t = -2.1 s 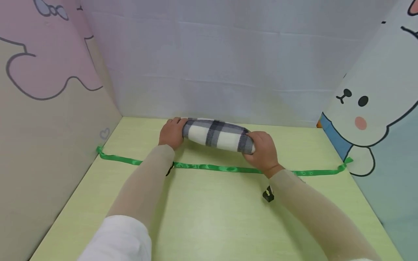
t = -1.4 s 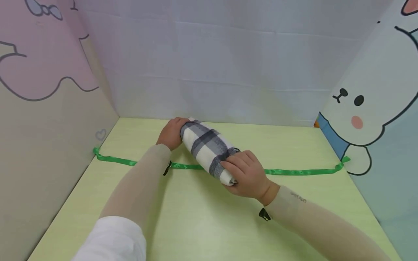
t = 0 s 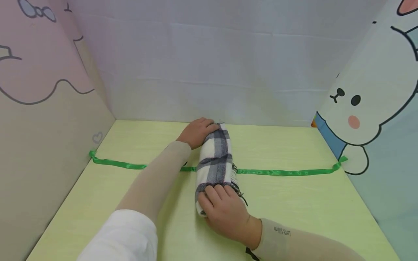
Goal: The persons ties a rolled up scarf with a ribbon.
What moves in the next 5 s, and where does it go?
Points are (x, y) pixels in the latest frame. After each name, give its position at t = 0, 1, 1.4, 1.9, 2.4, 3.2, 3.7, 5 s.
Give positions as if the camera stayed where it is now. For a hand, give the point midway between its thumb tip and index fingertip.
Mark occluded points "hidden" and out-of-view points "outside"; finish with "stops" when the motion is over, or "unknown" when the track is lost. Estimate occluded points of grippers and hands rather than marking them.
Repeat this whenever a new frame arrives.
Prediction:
green ribbon: (240, 172) (240, 172) (240, 172) (240, 172) (240, 172) (240, 172) (240, 172) (192, 168)
left hand: (213, 130) (215, 133) (214, 135) (208, 135) (212, 136) (205, 138) (197, 144) (182, 167)
right hand: (204, 200) (203, 195) (199, 208) (197, 210) (196, 211) (196, 209) (217, 173) (247, 168)

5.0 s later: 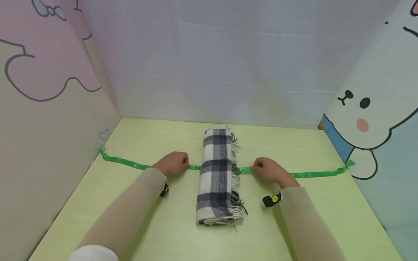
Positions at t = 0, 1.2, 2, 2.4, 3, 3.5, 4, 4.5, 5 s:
green ribbon: (197, 167) (196, 165) (196, 165) (197, 165) (196, 166) (197, 166) (197, 165) (196, 161) (197, 154)
left hand: (186, 166) (164, 163) (148, 161) (164, 160) (173, 168) (178, 169) (181, 159) (183, 156) (189, 153)
right hand: (252, 169) (265, 166) (280, 164) (272, 166) (256, 170) (253, 168) (248, 157) (242, 156) (242, 158)

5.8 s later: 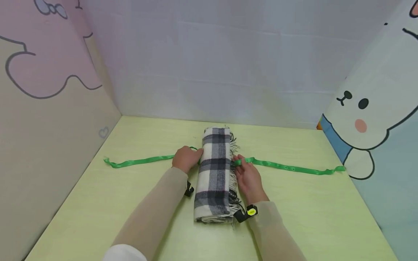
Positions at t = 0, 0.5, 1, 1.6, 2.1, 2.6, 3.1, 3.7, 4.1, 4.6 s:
green ribbon: (194, 149) (197, 154) (196, 151) (195, 157) (194, 157) (197, 152) (202, 149) (217, 143) (221, 140) (221, 141)
left hand: (197, 155) (193, 152) (190, 141) (183, 148) (183, 147) (190, 139) (202, 138) (217, 147) (220, 145) (221, 140)
right hand: (240, 156) (239, 156) (241, 157) (248, 158) (248, 154) (243, 147) (233, 144) (223, 146) (219, 142) (221, 141)

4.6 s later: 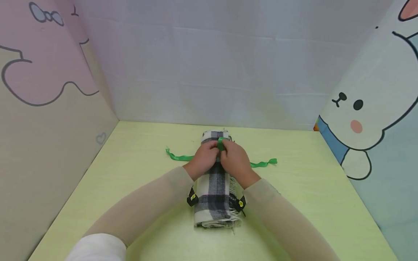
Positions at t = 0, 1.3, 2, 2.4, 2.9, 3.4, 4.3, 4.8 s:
green ribbon: (221, 144) (218, 140) (217, 150) (219, 152) (219, 155) (218, 158) stops
left hand: (220, 144) (221, 144) (210, 146) (206, 152) (191, 146) (179, 145) (146, 147) (129, 150)
right hand: (220, 145) (219, 144) (225, 146) (233, 144) (248, 146) (262, 147) (284, 153) (293, 156)

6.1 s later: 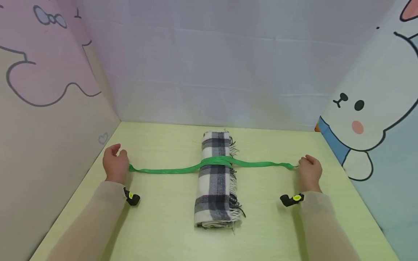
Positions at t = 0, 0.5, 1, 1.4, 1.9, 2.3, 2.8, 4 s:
left hand: (120, 147) (137, 142) (158, 159) (177, 173) (190, 177) (191, 172) (188, 164) (199, 160)
right hand: (304, 157) (291, 151) (261, 160) (244, 167) (238, 166) (239, 164) (241, 160) (240, 151)

